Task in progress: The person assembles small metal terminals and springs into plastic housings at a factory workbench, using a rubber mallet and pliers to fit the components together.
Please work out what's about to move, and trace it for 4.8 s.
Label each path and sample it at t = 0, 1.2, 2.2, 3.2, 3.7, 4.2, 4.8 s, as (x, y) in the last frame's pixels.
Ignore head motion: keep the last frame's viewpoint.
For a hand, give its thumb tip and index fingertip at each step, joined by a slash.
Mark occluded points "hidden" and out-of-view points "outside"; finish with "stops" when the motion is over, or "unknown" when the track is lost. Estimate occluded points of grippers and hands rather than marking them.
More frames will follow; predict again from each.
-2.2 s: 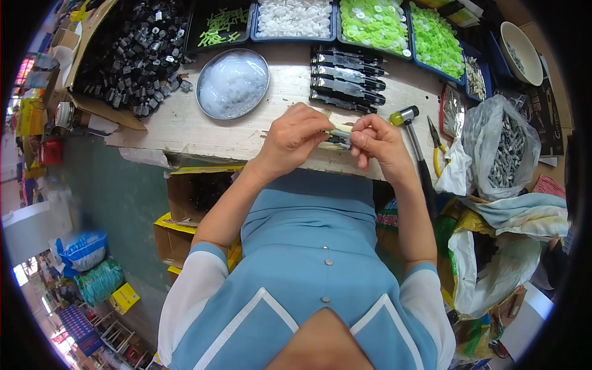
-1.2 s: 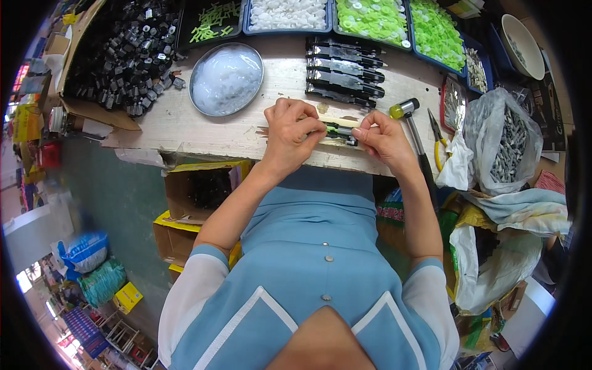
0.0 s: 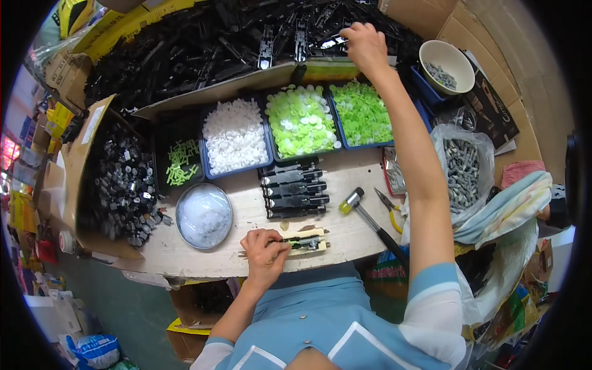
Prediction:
yellow-headed rubber mallet: (369, 220) (369, 220) (369, 220) (346, 230) (321, 240) (321, 235) (290, 209)
black plastic housing cover: (335, 42) (310, 234) (276, 245) (297, 240) (296, 239) (291, 238) (290, 243)
left hand: (287, 250)/(287, 247) (292, 253)/(281, 244) (267, 253)/(257, 229) (264, 252)/(293, 240) (267, 249)/(292, 237) (267, 244)/(282, 225) (282, 263)/(287, 250)
right hand: (350, 45)/(341, 38) (323, 242)/(320, 217) (290, 246)/(273, 238) (349, 235)/(346, 226) (328, 245)/(331, 239) (322, 248)/(329, 244) (292, 222)/(299, 220)

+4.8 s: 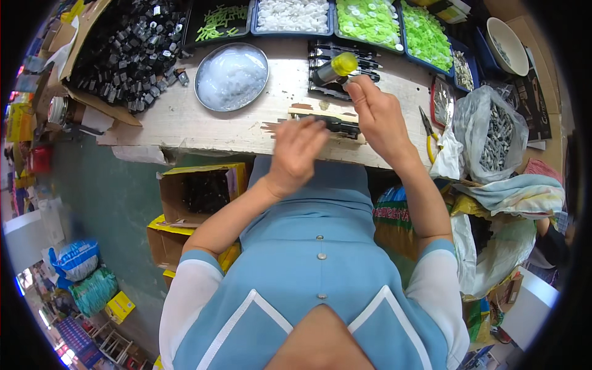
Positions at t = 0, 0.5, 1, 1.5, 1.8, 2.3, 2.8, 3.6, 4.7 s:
yellow-headed rubber mallet: (346, 81) (352, 90) (411, 120) (415, 128) stops
black plastic housing base: (333, 129) (338, 130) (359, 58) (349, 51) stops
black plastic housing cover: (331, 123) (336, 124) (359, 52) (349, 47) stops
black plastic housing base: hidden hidden hidden hidden hidden (336, 128) (326, 124) (317, 122) (329, 126)
small gray metal terminal block: (183, 79) (183, 79) (183, 79) (183, 79) (183, 79) (188, 75) (187, 113) (303, 119) (301, 122)
left hand: (311, 147)/(324, 131) (311, 137)/(326, 120) (337, 59)/(349, 52) (262, 50)/(263, 43) (173, 105)/(168, 97) (198, 78)/(188, 73) (188, 108)/(189, 101) (300, 116)/(295, 112) (300, 11)/(292, 6)
right hand: (345, 95)/(349, 99) (359, 103)/(357, 100) (420, 93)/(423, 80) outside outside (342, 139)/(334, 122) (311, 135)/(307, 113) (324, 119)/(321, 112) (447, 104)/(445, 102)

